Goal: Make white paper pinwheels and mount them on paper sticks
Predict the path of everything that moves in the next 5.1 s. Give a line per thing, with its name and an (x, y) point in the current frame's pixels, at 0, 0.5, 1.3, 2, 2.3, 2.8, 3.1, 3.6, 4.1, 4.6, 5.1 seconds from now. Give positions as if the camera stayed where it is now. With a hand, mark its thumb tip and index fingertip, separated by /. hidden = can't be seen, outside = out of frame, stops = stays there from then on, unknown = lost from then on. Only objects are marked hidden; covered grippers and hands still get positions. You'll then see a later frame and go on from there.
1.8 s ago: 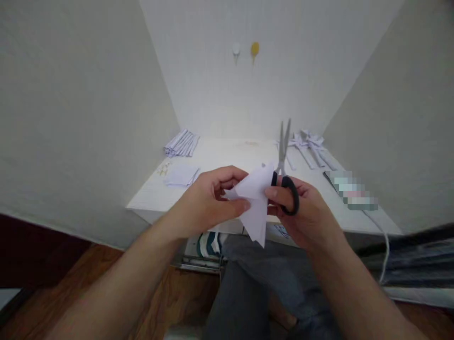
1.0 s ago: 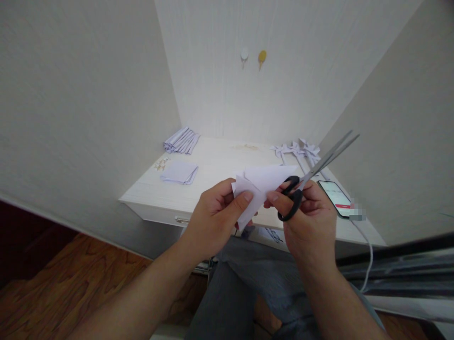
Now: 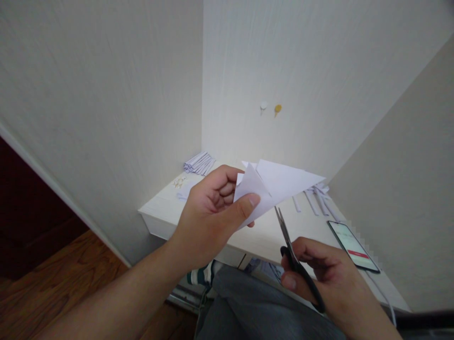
white paper square with cut corners: (270, 184) (264, 186) (263, 186) (266, 194) (266, 195) (267, 196) (266, 196) (264, 191) (238, 201) (238, 210) (223, 208)
black-handled scissors: (289, 246) (287, 249) (285, 252) (288, 256) (288, 257) (288, 257) (288, 257) (289, 254) (268, 228) (263, 227) (263, 227)
left hand: (268, 196)/(254, 191) (271, 205)/(253, 193) (267, 203)/(253, 197) (263, 211)/(261, 197) (264, 214)/(261, 198) (264, 211)/(261, 198) (263, 211)/(261, 197) (270, 211)/(257, 202) (238, 210)/(232, 208) (233, 218)/(233, 216) (218, 217)/(222, 210)
right hand: (272, 273)/(289, 278) (269, 269)/(289, 278) (268, 279)/(287, 280) (272, 279)/(296, 288) (273, 279)/(296, 288) (273, 279)/(297, 287) (273, 280)/(298, 287) (273, 276)/(300, 285) (269, 235)/(276, 240) (261, 207)/(262, 207) (229, 210)/(235, 208)

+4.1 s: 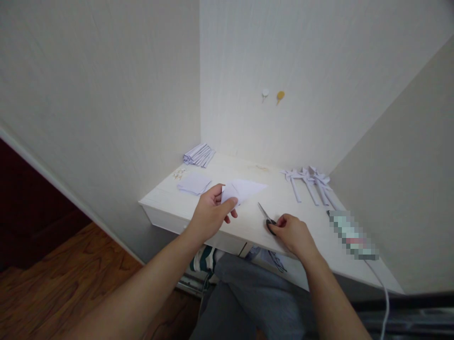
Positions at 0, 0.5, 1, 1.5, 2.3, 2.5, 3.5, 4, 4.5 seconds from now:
white paper square with cut corners: (240, 191) (240, 200) (224, 198) (200, 197) (200, 184) (189, 176) (168, 174) stops
left hand: (240, 200)/(234, 198) (234, 208)/(235, 206) (220, 207)/(224, 200) (195, 186)/(197, 192) (200, 183)/(202, 180) (190, 175)/(189, 171) (169, 173)/(168, 172) stops
right hand: (270, 224)/(277, 229) (263, 197)/(263, 197) (231, 200)/(237, 198) (202, 190)/(211, 191) (205, 182)/(207, 177) (208, 168)/(210, 167) (186, 173)/(188, 170) (187, 169)/(189, 166) (185, 165)/(188, 162)

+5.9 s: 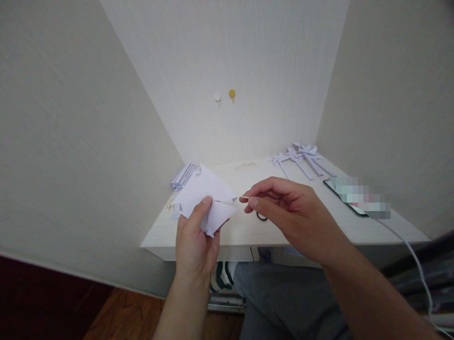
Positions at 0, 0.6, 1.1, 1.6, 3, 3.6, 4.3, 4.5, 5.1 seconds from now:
white paper square with cut corners: (207, 198) (232, 205) (240, 210) (243, 207) (244, 224) stops
small pin: (245, 197) (263, 214) (266, 210) (262, 209) (255, 216) (253, 224) stops
left hand: (210, 197)/(204, 186) (239, 202)/(229, 191) (247, 213)/(236, 197) (243, 212)/(240, 202) (247, 220)/(250, 222) (248, 220)/(250, 220) (241, 223)/(245, 224) (242, 224)/(246, 225) (242, 226)/(249, 227)
right hand: (248, 200)/(244, 200) (265, 218)/(265, 218) (264, 215)/(268, 213) (263, 212)/(267, 210) (252, 221)/(257, 215) (250, 225)/(254, 223) (254, 225)/(259, 224) (255, 226)/(260, 225) (255, 229)/(258, 226)

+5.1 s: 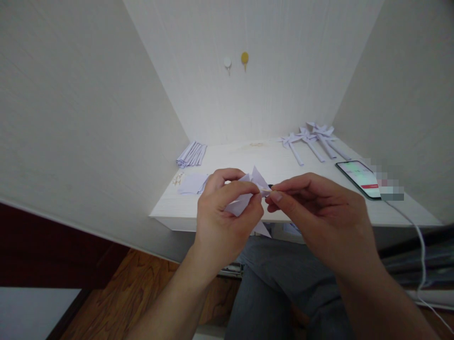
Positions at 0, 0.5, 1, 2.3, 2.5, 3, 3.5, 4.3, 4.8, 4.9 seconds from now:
white paper square with cut corners: (253, 193) (255, 193) (257, 200) (257, 204) (258, 204) (276, 204) (270, 194) (263, 205) (260, 206) (266, 216)
small pin: (268, 194) (270, 198) (272, 204) hidden hidden hidden hidden hidden hidden hidden
left hand: (253, 194)/(262, 194) (256, 195)/(262, 196) (256, 200)/(263, 202) (239, 183)/(234, 178) (245, 187)/(236, 171) unknown
right hand: (268, 196)/(272, 194) (273, 198)/(270, 184) (276, 203)/(272, 206) (293, 243)/(283, 249) (302, 241)/(288, 251) (312, 252)/(303, 268) (306, 219)/(315, 220) (300, 236)/(291, 246) (328, 179)/(319, 175) (322, 183)/(315, 176)

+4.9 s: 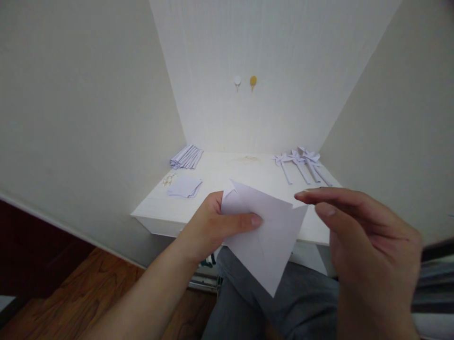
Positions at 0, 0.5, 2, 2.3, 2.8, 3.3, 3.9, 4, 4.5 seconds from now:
white paper square with cut corners: (265, 229) (270, 232) (258, 223) (217, 197) (228, 176) (234, 171) (243, 178) stops
left hand: (266, 220)/(264, 207) (275, 226)/(273, 217) (259, 218)/(256, 210) (219, 194)/(216, 189) (230, 174)/(227, 172) (235, 169)/(233, 166) (244, 178)/(242, 174) stops
right hand: (317, 204)/(312, 197) (292, 213)/(288, 214) (277, 200)/(273, 202) (252, 195)/(247, 192) (250, 195)/(252, 194) (260, 200)/(265, 203) (250, 186)/(250, 187) (251, 185)/(251, 185) (255, 185)/(257, 182)

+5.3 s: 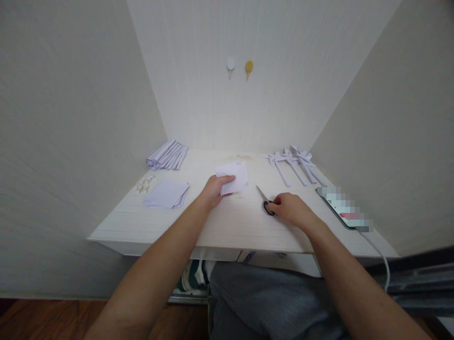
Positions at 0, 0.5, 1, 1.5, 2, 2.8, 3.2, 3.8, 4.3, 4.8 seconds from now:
white paper square with cut corners: (234, 178) (232, 174) (233, 175) (233, 175) (233, 176) (233, 175) (233, 174) (231, 173) (241, 191) (240, 197)
black-handled scissors: (267, 201) (271, 209) (258, 207) (258, 206) (257, 206) (257, 206) (258, 205) (263, 203) (283, 207) (276, 213)
left hand: (237, 177)/(235, 173) (235, 175)/(232, 174) (237, 174)/(234, 173) (237, 174)/(235, 173) (236, 175)/(235, 173) (236, 174)/(234, 173) (237, 175)/(234, 172) (235, 175)/(233, 172) (245, 192)/(243, 187) (245, 199)/(244, 195)
right hand: (269, 205)/(273, 211) (263, 213)/(277, 219) (249, 216)/(262, 217) (249, 214)/(260, 218) (247, 213)/(260, 218) (247, 212)/(261, 218) (247, 211)/(263, 217) (253, 208)/(267, 214) (276, 215)/(288, 220) (273, 227)/(284, 225)

